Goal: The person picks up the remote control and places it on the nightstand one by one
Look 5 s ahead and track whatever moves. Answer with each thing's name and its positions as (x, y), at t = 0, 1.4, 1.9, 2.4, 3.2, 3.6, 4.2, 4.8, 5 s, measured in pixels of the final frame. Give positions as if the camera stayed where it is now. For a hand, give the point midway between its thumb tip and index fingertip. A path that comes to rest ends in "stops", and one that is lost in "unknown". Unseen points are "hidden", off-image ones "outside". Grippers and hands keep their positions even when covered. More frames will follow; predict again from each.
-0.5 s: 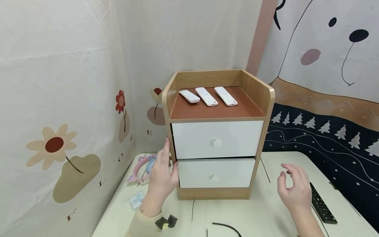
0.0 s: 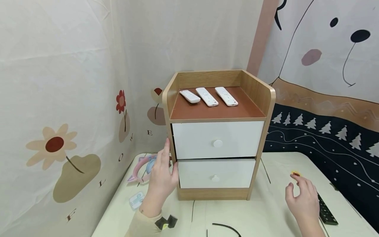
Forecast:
black remote control: (324, 209) (318, 200) (317, 201) (317, 201) (308, 189) (294, 173) (283, 144) (253, 125) (246, 120)
right hand: (287, 181) (299, 195) (310, 200) (315, 206) (307, 194) (293, 180) (282, 152) (253, 133) (247, 128)

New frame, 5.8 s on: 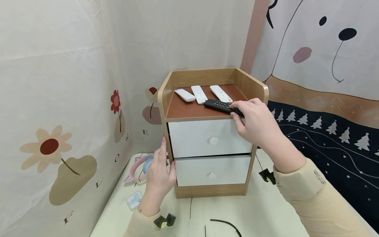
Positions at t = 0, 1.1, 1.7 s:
black remote control: (224, 107) (216, 100) (215, 98)
right hand: (227, 112) (219, 102) (219, 101)

